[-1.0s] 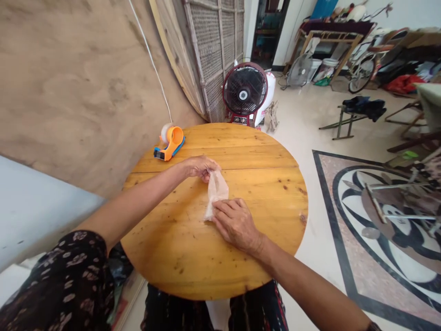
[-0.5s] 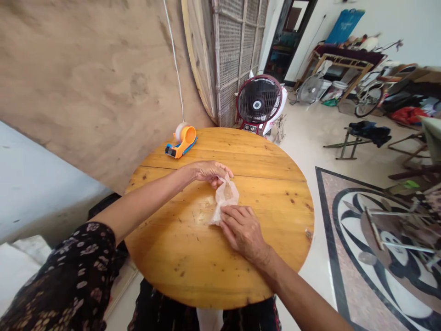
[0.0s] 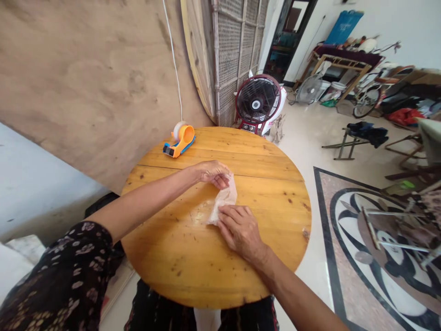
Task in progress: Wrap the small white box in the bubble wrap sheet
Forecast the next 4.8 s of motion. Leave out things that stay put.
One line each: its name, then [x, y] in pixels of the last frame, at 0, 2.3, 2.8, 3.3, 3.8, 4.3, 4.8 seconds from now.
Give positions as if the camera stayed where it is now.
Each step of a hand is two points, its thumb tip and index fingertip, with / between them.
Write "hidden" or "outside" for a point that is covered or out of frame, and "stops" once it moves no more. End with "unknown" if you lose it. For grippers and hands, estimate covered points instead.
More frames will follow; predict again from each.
left hand: [231, 178]/[229, 177] [231, 174]/[226, 177] [234, 178]/[227, 178] [228, 192]/[233, 188] [224, 181]/[229, 185] [230, 184]/[233, 183] [229, 183]/[229, 183]
right hand: [220, 223]/[217, 221] [219, 221]/[221, 213] stops

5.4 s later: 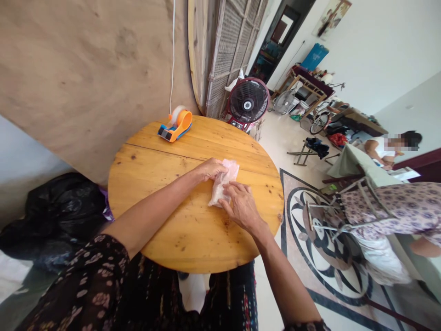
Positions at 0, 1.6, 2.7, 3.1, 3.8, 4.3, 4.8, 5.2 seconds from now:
small white box in bubble wrap: [222, 183] [221, 189] [220, 199] [217, 197] [217, 202] [218, 200] [219, 196] [220, 194]
left hand: [228, 173]/[230, 172] [225, 183]/[229, 180] [222, 192]/[224, 192] [223, 198]/[225, 191] [221, 192]/[223, 192] [224, 201]/[225, 192] [223, 200]/[221, 187] [222, 195]/[218, 180]
right hand: [221, 200]/[222, 192] [225, 205]/[221, 193] [221, 202]/[223, 199] [221, 201]/[217, 198] [219, 213]/[216, 197] [218, 205]/[222, 192] [222, 201]/[226, 182] [220, 197]/[228, 181]

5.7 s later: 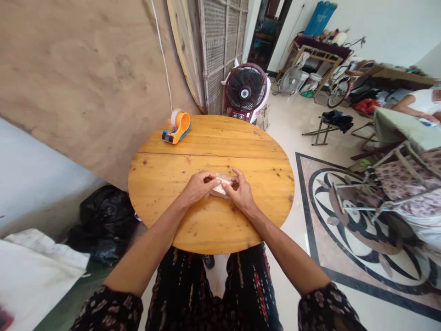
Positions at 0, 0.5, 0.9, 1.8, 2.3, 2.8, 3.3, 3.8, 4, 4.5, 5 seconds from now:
left hand: [220, 181]/[219, 182] [220, 181]/[218, 184] [221, 181]/[218, 185] [219, 183]/[220, 183] [221, 182]/[220, 184] [220, 180]/[220, 183] [218, 183]/[218, 175] [220, 195]/[225, 171] [220, 192]/[224, 169] [222, 191]/[221, 168] [223, 187]/[221, 168]
right hand: [224, 184]/[232, 169] [240, 179]/[240, 168] [238, 178]/[238, 169] [229, 168]/[229, 173] [228, 172]/[227, 177] [228, 183]/[223, 186] [249, 158]/[245, 164] [228, 199]/[225, 168] [230, 191]/[223, 169] [231, 193]/[228, 165] [229, 190]/[224, 169]

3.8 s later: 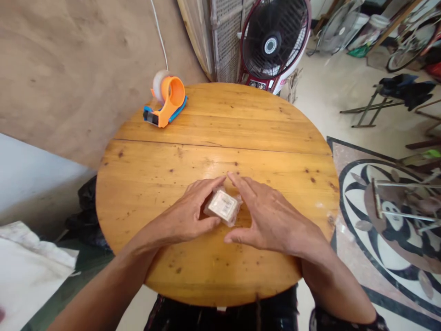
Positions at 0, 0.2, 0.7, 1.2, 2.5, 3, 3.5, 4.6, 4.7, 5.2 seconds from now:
small white box in bubble wrap: [223, 206] [225, 199] stops
left hand: [217, 218]/[227, 178] [217, 212]/[225, 174] [220, 212]/[222, 172] [222, 207]/[222, 173] [220, 205]/[221, 194] [218, 207]/[222, 194] [218, 205]/[221, 193] [221, 205]/[231, 187] [222, 205]/[233, 191] [221, 210]/[222, 178]
right hand: [228, 232]/[227, 176] [232, 212]/[223, 177] [235, 217]/[233, 169] [232, 210]/[225, 174] [236, 183]/[231, 187] [237, 180]/[232, 184] [232, 183]/[229, 189] [250, 178]/[248, 180] [248, 180]/[246, 184] [239, 220]/[235, 174]

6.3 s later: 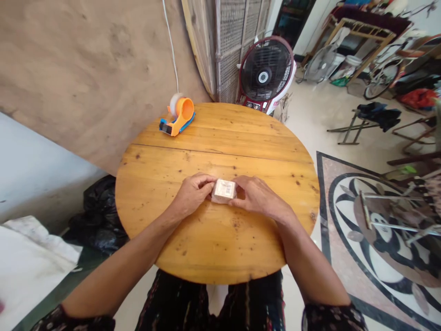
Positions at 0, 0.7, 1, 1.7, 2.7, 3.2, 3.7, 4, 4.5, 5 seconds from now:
small white box in bubble wrap: [224, 190] [224, 193] [224, 192] [222, 203] stops
left hand: [216, 184]/[221, 184] [211, 186]/[218, 180] [212, 187]/[222, 184] [198, 175]/[203, 170] stops
right hand: [232, 201]/[234, 192] [233, 205]/[235, 187] [234, 203]/[234, 191] [332, 250]/[325, 238] [326, 296]/[324, 289] [352, 321]/[344, 307] [299, 289]/[302, 274] [271, 298]/[283, 279] [278, 300]/[288, 284] [285, 306]/[296, 289]

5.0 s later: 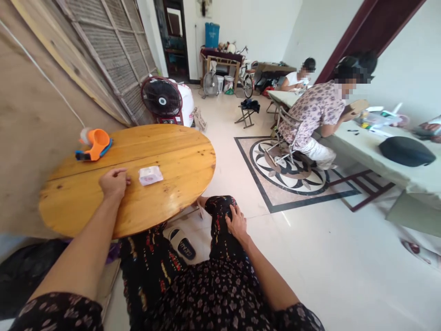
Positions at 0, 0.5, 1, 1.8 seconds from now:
right hand: [227, 216]/[231, 205] [220, 223]/[223, 211] stops

